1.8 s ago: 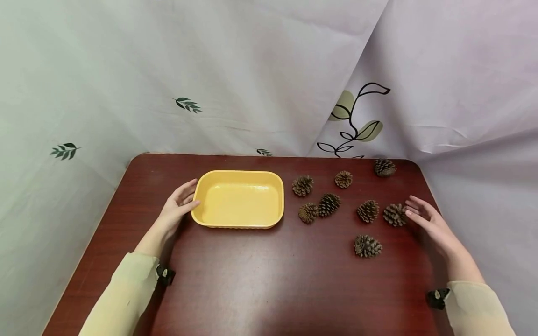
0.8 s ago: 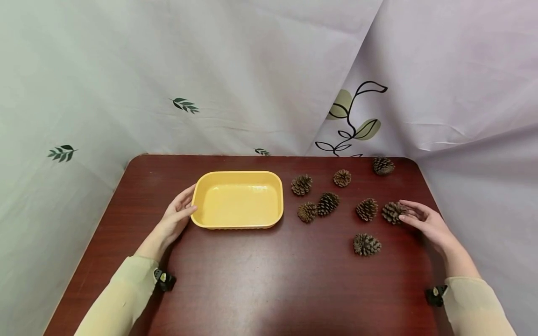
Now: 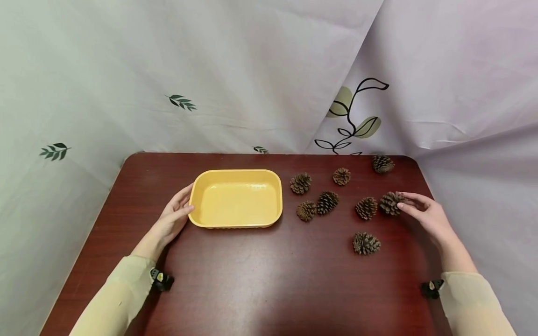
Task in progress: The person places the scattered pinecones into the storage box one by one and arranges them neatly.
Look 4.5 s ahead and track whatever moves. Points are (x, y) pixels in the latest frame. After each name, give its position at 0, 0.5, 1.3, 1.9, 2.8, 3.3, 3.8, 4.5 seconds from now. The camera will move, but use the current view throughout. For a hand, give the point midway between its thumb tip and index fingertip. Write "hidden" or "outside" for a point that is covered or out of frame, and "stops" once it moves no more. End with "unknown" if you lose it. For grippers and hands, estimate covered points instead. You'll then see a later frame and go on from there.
brown pinecone: (391, 203) (379, 191) (329, 188) (295, 196) (246, 201) (224, 205) (211, 211) (209, 213)
right hand: (399, 200) (386, 188) (333, 182) (295, 191) (242, 197) (219, 202) (202, 210) (200, 213)

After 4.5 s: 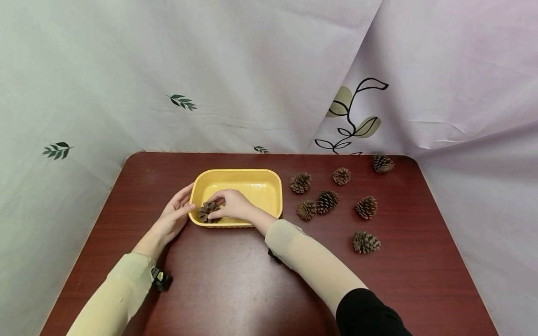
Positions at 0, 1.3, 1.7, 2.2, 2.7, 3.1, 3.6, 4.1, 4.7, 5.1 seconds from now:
right hand: (201, 212) (235, 191) (259, 179) (303, 170) (343, 166) (369, 163) (386, 159) (387, 156) (382, 157) (379, 158)

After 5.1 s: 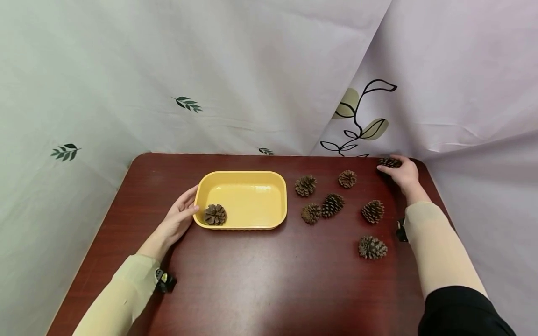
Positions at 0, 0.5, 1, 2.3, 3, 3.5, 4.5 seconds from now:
brown pinecone: (389, 164) (388, 163) (376, 160) (326, 164) (288, 174) (269, 185) (241, 201)
right hand: (386, 160) (383, 159) (371, 156) (320, 160) (281, 173) (259, 183) (230, 201)

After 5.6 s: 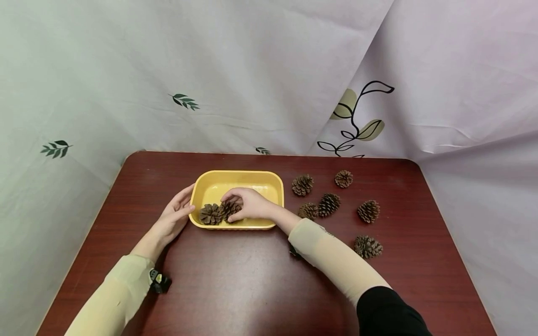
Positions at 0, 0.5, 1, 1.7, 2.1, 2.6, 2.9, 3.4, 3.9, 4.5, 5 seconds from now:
right hand: (219, 211) (220, 212) (218, 216) (227, 208) (241, 209) (278, 212) (298, 213) (337, 218) (362, 232) (370, 243) (369, 248)

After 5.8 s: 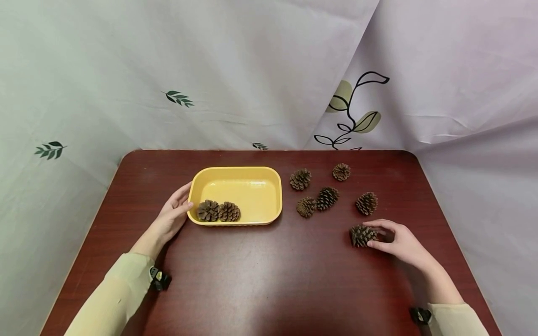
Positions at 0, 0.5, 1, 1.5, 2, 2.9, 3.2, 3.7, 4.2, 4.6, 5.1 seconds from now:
brown pinecone: (363, 235) (354, 228) (337, 219) (316, 211) (298, 205) (261, 202) (255, 204) (252, 208) (250, 210) stops
right hand: (365, 235) (355, 226) (338, 216) (317, 211) (296, 202) (259, 200) (251, 203) (245, 208) stops

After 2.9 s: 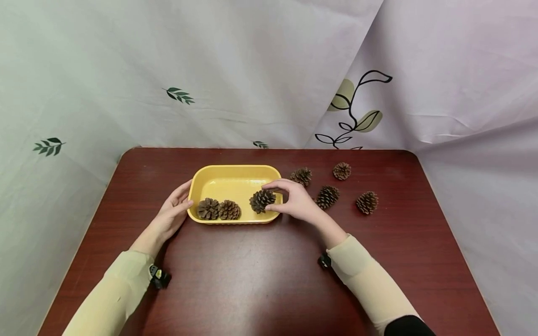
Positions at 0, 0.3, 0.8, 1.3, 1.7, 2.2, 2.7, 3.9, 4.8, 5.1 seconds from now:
brown pinecone: (262, 201) (256, 203) (252, 206) (250, 209) stops
right hand: (260, 199) (251, 201) (245, 206) (243, 210) (242, 211) (242, 209) (253, 197) (298, 170) (301, 175) (300, 175)

